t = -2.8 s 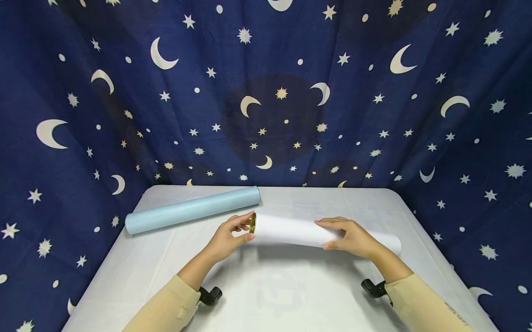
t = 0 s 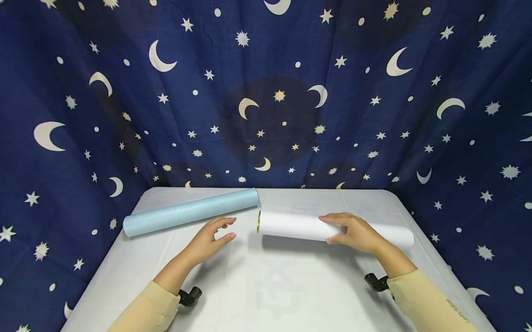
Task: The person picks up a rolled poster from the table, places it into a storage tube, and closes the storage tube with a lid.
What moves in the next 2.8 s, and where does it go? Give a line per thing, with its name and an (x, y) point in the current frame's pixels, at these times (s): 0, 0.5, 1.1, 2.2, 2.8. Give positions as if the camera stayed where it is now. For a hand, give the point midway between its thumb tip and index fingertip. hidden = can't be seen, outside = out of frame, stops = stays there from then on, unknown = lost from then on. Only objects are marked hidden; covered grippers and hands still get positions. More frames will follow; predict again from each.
white storage tube: (335, 230) (337, 225) (336, 219) (332, 209) (332, 205)
gold tube lid: (258, 221) (262, 216) (265, 210) (268, 202) (269, 198)
left hand: (244, 228) (230, 228) (220, 229) (206, 232) (205, 237)
right hand: (333, 231) (333, 224) (333, 218) (331, 208) (330, 204)

